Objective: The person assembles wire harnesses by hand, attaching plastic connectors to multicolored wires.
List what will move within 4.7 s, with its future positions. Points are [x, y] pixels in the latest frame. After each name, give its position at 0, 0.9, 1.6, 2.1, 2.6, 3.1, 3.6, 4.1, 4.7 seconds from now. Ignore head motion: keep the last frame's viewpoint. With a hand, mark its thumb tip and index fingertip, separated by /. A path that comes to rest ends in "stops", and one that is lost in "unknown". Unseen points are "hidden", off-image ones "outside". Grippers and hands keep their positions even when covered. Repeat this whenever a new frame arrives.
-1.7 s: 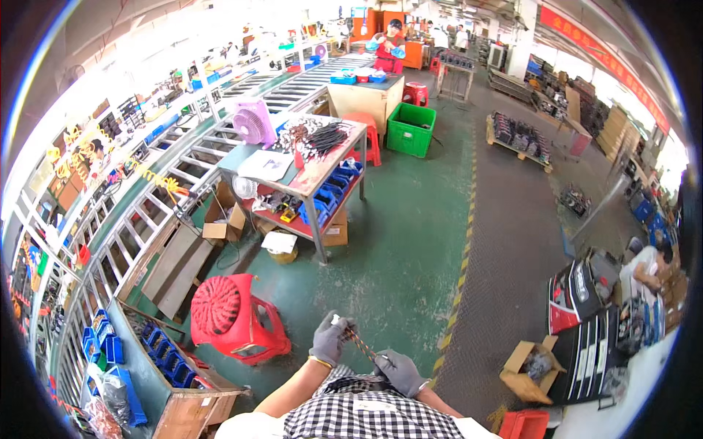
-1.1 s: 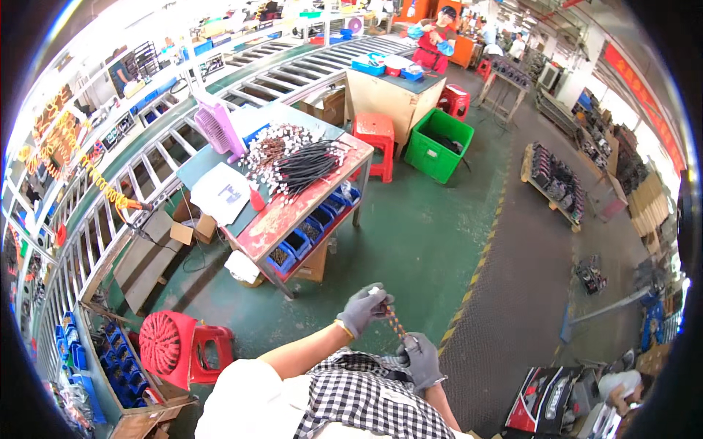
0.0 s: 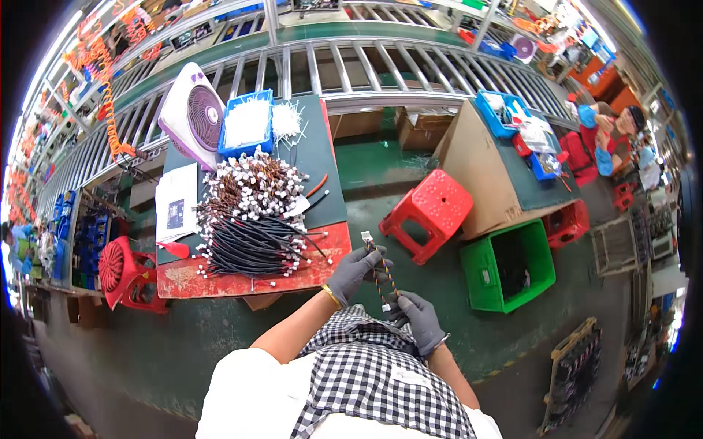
twisted multicolored wire harness with white connectors: [387, 274] [388, 172] [326, 152] [318, 171] [327, 170] [324, 170] [316, 165] [308, 158] [314, 147]
bunch of white cable ties: hidden hidden hidden hidden hidden hidden hidden [278, 139] [264, 117]
left hand: [378, 253]/[383, 253] [251, 202]/[231, 205] [327, 144]/[333, 149] [320, 178]/[316, 180] [328, 178]/[319, 175] [325, 178]/[317, 174] [320, 173]/[313, 173] [308, 167]/[305, 169] [307, 153]/[299, 154]
right hand: [402, 301]/[391, 298] [406, 175]/[397, 184] [353, 157]/[346, 162] [361, 167]/[361, 171] [393, 204]/[392, 207] [377, 208]/[376, 211] unknown

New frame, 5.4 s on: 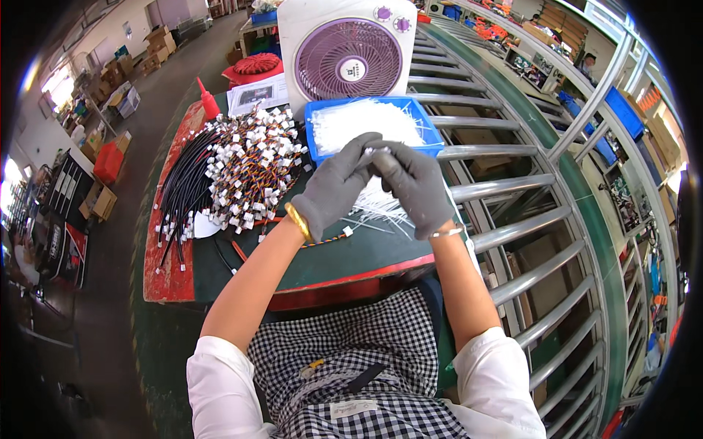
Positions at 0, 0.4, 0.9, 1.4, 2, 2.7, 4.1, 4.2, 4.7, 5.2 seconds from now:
twisted multicolored wire harness with white connectors: [328, 239] [332, 237] [314, 255] [339, 324] [335, 322] [339, 322] [334, 317] [334, 318] [332, 318] [326, 311]
bunch of white cable ties: [371, 154] [335, 232] [298, 223] [328, 305] [332, 321] [315, 312] [309, 309] [308, 309] [304, 304] [305, 303]
single white cable tie: hidden hidden hidden hidden hidden [359, 286] [342, 281] [342, 279] [334, 264] [340, 266]
left hand: [377, 172]/[380, 141] [345, 240]/[338, 224] [325, 225]/[327, 236] [348, 308]/[353, 315] [349, 321]/[354, 318] [336, 311]/[344, 311] [331, 309]/[337, 303] [330, 308]/[336, 303] [327, 304]/[332, 305] [327, 299]/[329, 289]
right hand: [381, 157]/[375, 154] [374, 222]/[371, 218] [381, 224]/[380, 217] [354, 291]/[355, 291] [338, 313]/[337, 298] [387, 277]/[388, 273] [339, 288]/[340, 285] [337, 287]/[339, 284] [330, 275]/[332, 275] [336, 273]/[334, 274]

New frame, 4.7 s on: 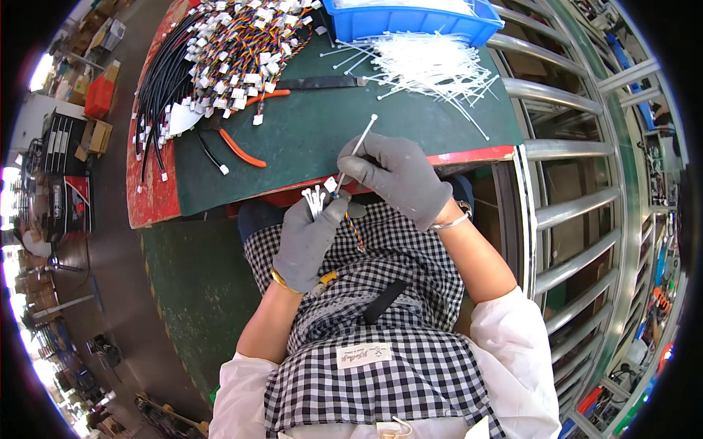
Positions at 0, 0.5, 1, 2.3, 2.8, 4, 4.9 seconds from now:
twisted multicolored wire harness with white connectors: [350, 222] [346, 214] [342, 215] [339, 215] [341, 217] [359, 213] [330, 180]
bunch of white cable ties: [314, 203] [315, 203] [312, 201] [306, 200] [300, 197] [305, 183] [295, 171]
single white cable tie: [356, 149] [365, 151] [357, 159] [363, 151] [350, 163] [356, 144] [332, 127]
left hand: [344, 203]/[350, 203] [345, 198]/[347, 182] [339, 199]/[346, 182] [337, 202]/[346, 185] [326, 199]/[336, 186] [335, 178]/[352, 185] [320, 161]/[343, 166]
right hand: [350, 163]/[352, 164] [359, 161]/[356, 163] [342, 177]/[348, 175] [345, 170]/[348, 174] [336, 181]/[339, 177] [347, 164]/[348, 168] [342, 188]/[342, 170]

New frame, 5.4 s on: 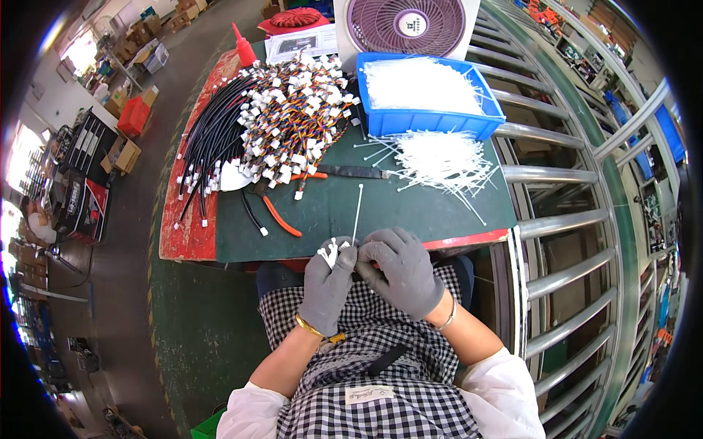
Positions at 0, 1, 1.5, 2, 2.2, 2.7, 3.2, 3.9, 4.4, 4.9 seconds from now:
twisted multicolored wire harness with white connectors: [356, 261] [353, 265] [355, 294] [356, 296] [353, 294] [359, 280] [348, 300] [348, 306] [342, 270] [334, 270]
bunch of white cable ties: [331, 254] [328, 257] [331, 266] [330, 270] [329, 271] [344, 287] [324, 267] [318, 266] [307, 257] [304, 265]
single white cable tie: [357, 219] [349, 228] [373, 268] [364, 285] [363, 285] [365, 279] [363, 270] [367, 291] [360, 253] [360, 245]
left hand: [350, 246]/[358, 244] [347, 251]/[351, 247] [356, 265]/[358, 255] [355, 271]/[360, 264] [354, 271]/[360, 264] [361, 284]/[357, 267] [351, 263]/[360, 267] [351, 272]/[352, 273] [327, 256]/[334, 239] [322, 261]/[326, 242]
right hand: [367, 264]/[371, 257] [363, 275]/[368, 268] [390, 250]/[390, 249] [371, 267]/[367, 245] [369, 267]/[365, 245] [373, 268]/[367, 255] [385, 264]/[377, 269] [385, 280]/[380, 283] [360, 336]/[347, 331] [363, 292]/[347, 290]

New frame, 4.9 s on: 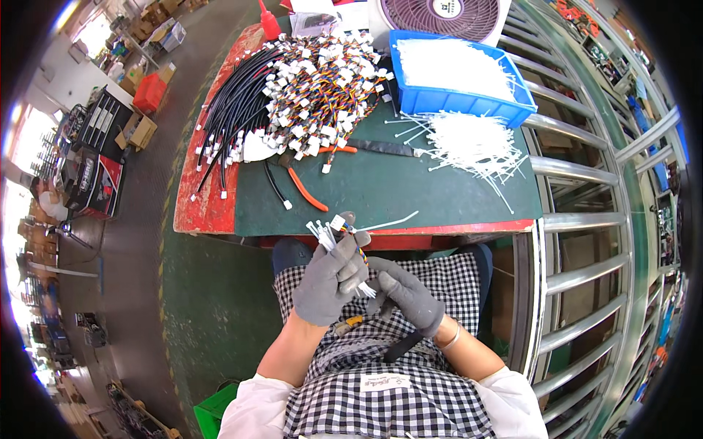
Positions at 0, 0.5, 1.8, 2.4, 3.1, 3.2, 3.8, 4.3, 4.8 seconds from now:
twisted multicolored wire harness with white connectors: [359, 248] [370, 254] [398, 275] [398, 272] [230, 215] [242, 183] [259, 183] [251, 181] [251, 181]
twisted multicolored wire harness with white connectors: [333, 150] [333, 150] [333, 150] [333, 150] [333, 150] [333, 160] [404, 139] [380, 216] [374, 250]
bunch of white cable ties: [328, 241] [320, 238] [356, 254] [350, 251] [190, 206] [191, 190] [219, 189] [373, 252] [337, 242]
single white cable tie: [388, 224] [386, 235] [400, 262] [395, 256] [217, 161] [222, 148] [243, 174] [227, 195] [227, 195]
left hand: [348, 239]/[353, 219] [350, 238]/[342, 209] [380, 261]/[384, 237] [376, 256]/[379, 231] [203, 192]/[204, 179] [202, 172]/[202, 156] [225, 195]/[209, 182] [403, 268]/[409, 242] [374, 247]/[379, 238]
right hand: [387, 273]/[369, 271] [401, 281]/[391, 282] [411, 243]/[408, 238] [412, 239]/[410, 240] [354, 177]/[351, 160] [344, 169]/[341, 151] [427, 155]/[415, 150] [412, 255]/[399, 216] [415, 274]/[406, 242]

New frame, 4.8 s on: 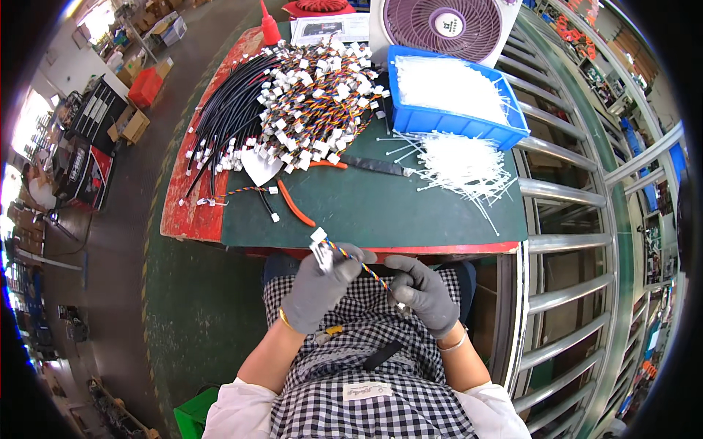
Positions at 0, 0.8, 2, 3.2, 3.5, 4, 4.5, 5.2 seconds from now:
twisted multicolored wire harness with white connectors: [360, 267] [356, 269] [363, 293] [363, 274] [362, 276] [360, 273] [368, 291] [351, 276]
bunch of white cable ties: [323, 257] [331, 272] [335, 270] [335, 275] [336, 277] [336, 275] [337, 267] [324, 259]
single white cable tie: hidden hidden [406, 255] [401, 252] [396, 253] [389, 254] [379, 242] [346, 231]
left hand: [360, 264]/[365, 255] [356, 273]/[360, 266] [361, 271]/[368, 275] [366, 278]/[368, 272] [365, 279]/[369, 275] [365, 276]/[362, 267] [365, 268]/[369, 264] [348, 257]/[356, 270]
right hand: [399, 292]/[391, 260] [374, 296]/[380, 269] [447, 246]/[444, 238] [380, 267]/[378, 263] [378, 267]/[378, 263] [371, 267]/[375, 261] [372, 264]/[373, 257] [365, 281]/[363, 266]

